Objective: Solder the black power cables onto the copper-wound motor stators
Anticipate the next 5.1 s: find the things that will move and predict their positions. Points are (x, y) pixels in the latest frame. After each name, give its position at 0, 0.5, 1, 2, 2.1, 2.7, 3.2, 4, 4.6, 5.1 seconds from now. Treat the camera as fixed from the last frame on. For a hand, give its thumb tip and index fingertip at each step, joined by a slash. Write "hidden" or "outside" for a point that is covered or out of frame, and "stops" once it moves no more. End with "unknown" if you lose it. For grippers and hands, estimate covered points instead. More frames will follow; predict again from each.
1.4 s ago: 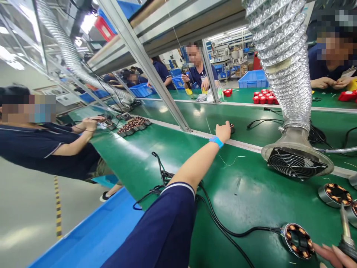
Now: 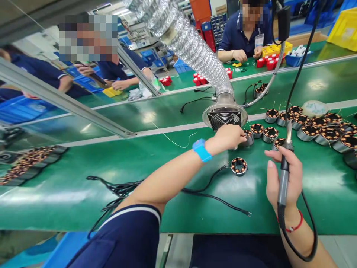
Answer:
soldering iron: (285, 165) (276, 170) (255, 170) (243, 171) (243, 172) (243, 171) (247, 170) (255, 201) (254, 205) (254, 201)
copper-wound motor stator: (247, 138) (252, 153) stops
copper-wound motor stator: (256, 131) (255, 140) stops
black power cable: (127, 187) (127, 187) (127, 187) (136, 177) (136, 177) (134, 178) (137, 180) (150, 181) (154, 181) (154, 181)
left hand: (245, 140)/(243, 142) (202, 134)/(203, 130) (208, 146)/(212, 150) (223, 173)/(231, 170) (224, 173)/(231, 170) (225, 176)/(228, 175) (221, 171)/(224, 173) stops
right hand: (268, 164)/(278, 148) (261, 168)/(264, 153) (244, 172)/(244, 157) (234, 178)/(230, 161) (234, 178)/(231, 161) (234, 177)/(231, 161) (237, 179)/(233, 159) (246, 198)/(244, 184) (244, 201)/(241, 193) (245, 197)/(242, 187)

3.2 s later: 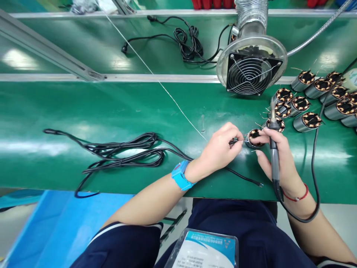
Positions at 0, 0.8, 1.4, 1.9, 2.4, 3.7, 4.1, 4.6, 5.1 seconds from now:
soldering iron: (274, 145) (285, 179) (282, 183) (283, 179) hidden (265, 146) (264, 140) stops
copper-wound motor stator: (255, 138) (256, 139) (256, 139) (256, 139) (256, 139) (252, 144) stops
black power cable: (128, 144) (152, 147) (159, 147) (159, 147) (155, 148) (145, 144) (148, 144) (164, 136) (169, 137)
left hand: (236, 141)/(242, 145) (240, 139)/(244, 144) (239, 139)/(243, 144) (239, 139)/(243, 144) (240, 138)/(244, 143) (247, 139)/(242, 141) (244, 139)/(239, 140) (246, 133)/(243, 140) (247, 134)/(244, 138)
right hand: (255, 152)/(260, 130) (268, 173)/(275, 161) (265, 177)/(268, 169) (267, 172)/(270, 164) unknown

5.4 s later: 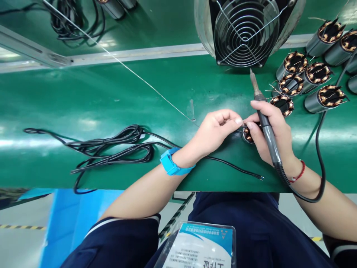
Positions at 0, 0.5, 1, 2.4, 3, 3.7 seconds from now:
left hand: (246, 120)/(240, 128) (246, 122)/(243, 124) (243, 122)/(237, 127) (237, 122)/(235, 126) (239, 126)/(232, 128) (244, 120)/(240, 129)
right hand: (248, 124)/(246, 102) (248, 124)/(245, 104) (249, 123)/(249, 103) (239, 130)/(243, 102) (246, 125)/(247, 102) (248, 124)/(250, 102)

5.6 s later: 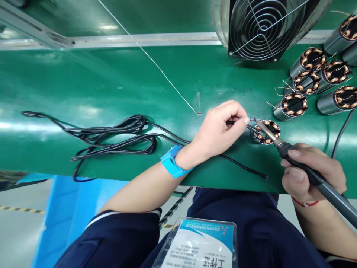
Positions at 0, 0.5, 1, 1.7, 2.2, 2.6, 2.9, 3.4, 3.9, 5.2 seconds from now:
soldering iron: (306, 170) hidden hidden (307, 171) (306, 167) (307, 161) (308, 149) (283, 136) (291, 150) hidden
copper-wound motor stator: (266, 132) (266, 132) (266, 132) (266, 132) (266, 132) (266, 132) (264, 132) (257, 133) (261, 134) (262, 133)
black power cable: (114, 129) (116, 130) (116, 130) (116, 131) (119, 129) (120, 128) (115, 129) (106, 133) (111, 133) (122, 131)
left hand: (243, 119)/(242, 127) (244, 120)/(242, 127) (243, 120)/(242, 127) (243, 120)/(242, 127) (244, 114)/(245, 124) (245, 114)/(245, 124) (243, 116)/(243, 124) (243, 122)/(243, 131) (242, 130)/(241, 138) (242, 126)/(240, 135)

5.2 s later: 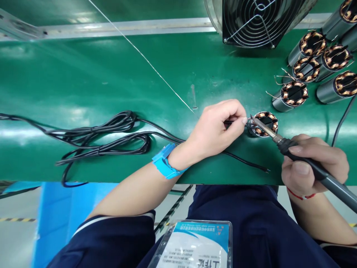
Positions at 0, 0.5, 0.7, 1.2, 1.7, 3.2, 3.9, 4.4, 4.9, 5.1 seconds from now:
soldering iron: hidden hidden hidden (300, 147) (291, 116) (284, 116) (285, 113) (276, 122) (308, 113) (304, 114)
copper-wound motor stator: (263, 124) (263, 124) (263, 124) (263, 124) (261, 125) (263, 125) (263, 124) (256, 123) (214, 86) (208, 80)
black power cable: (107, 127) (108, 127) (108, 127) (107, 127) (103, 127) (104, 127) (108, 126) (100, 125) (103, 126) (105, 127)
left hand: (242, 118)/(239, 128) (241, 118)/(239, 128) (241, 117)/(240, 127) (241, 118)/(240, 127) (243, 117)/(240, 126) (243, 118)/(242, 124) (250, 114)/(250, 119) (248, 124)/(241, 129) (179, 55)/(193, 59) (159, 44)/(174, 51)

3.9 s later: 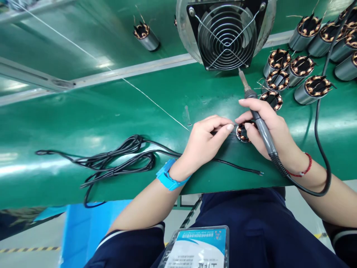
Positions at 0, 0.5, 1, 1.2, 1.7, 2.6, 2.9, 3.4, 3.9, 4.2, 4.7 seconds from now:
soldering iron: (259, 121) (253, 129) (275, 118) (272, 120) (305, 105) (270, 138) (260, 140) (259, 138) (260, 135) (270, 126) (289, 125)
copper-wound motor stator: (245, 132) (239, 131) (202, 105) (196, 101) stops
copper-wound motor stator: (271, 101) (271, 101) (264, 104) (263, 104) (269, 104) (249, 141) (248, 140) (247, 137) (247, 133) (253, 126) (251, 125)
left hand: (233, 124)/(235, 129) (232, 133)/(228, 139) (170, 85)/(182, 86) (154, 80)/(167, 82) (179, 114)/(180, 124) (229, 143)/(227, 149) (238, 130)/(241, 138) (237, 129)/(240, 140) (242, 140)/(243, 149) (243, 171)/(244, 159) (242, 141)/(238, 143)
right hand: (248, 125)/(236, 104) (238, 128)/(229, 112) (256, 119)/(255, 94) (254, 122)/(251, 97) (286, 107)/(289, 78) (259, 149)/(247, 127) (250, 149)/(239, 132) (244, 147)/(241, 126) (244, 141)/(241, 122) (257, 138)/(250, 110) (264, 130)/(269, 104)

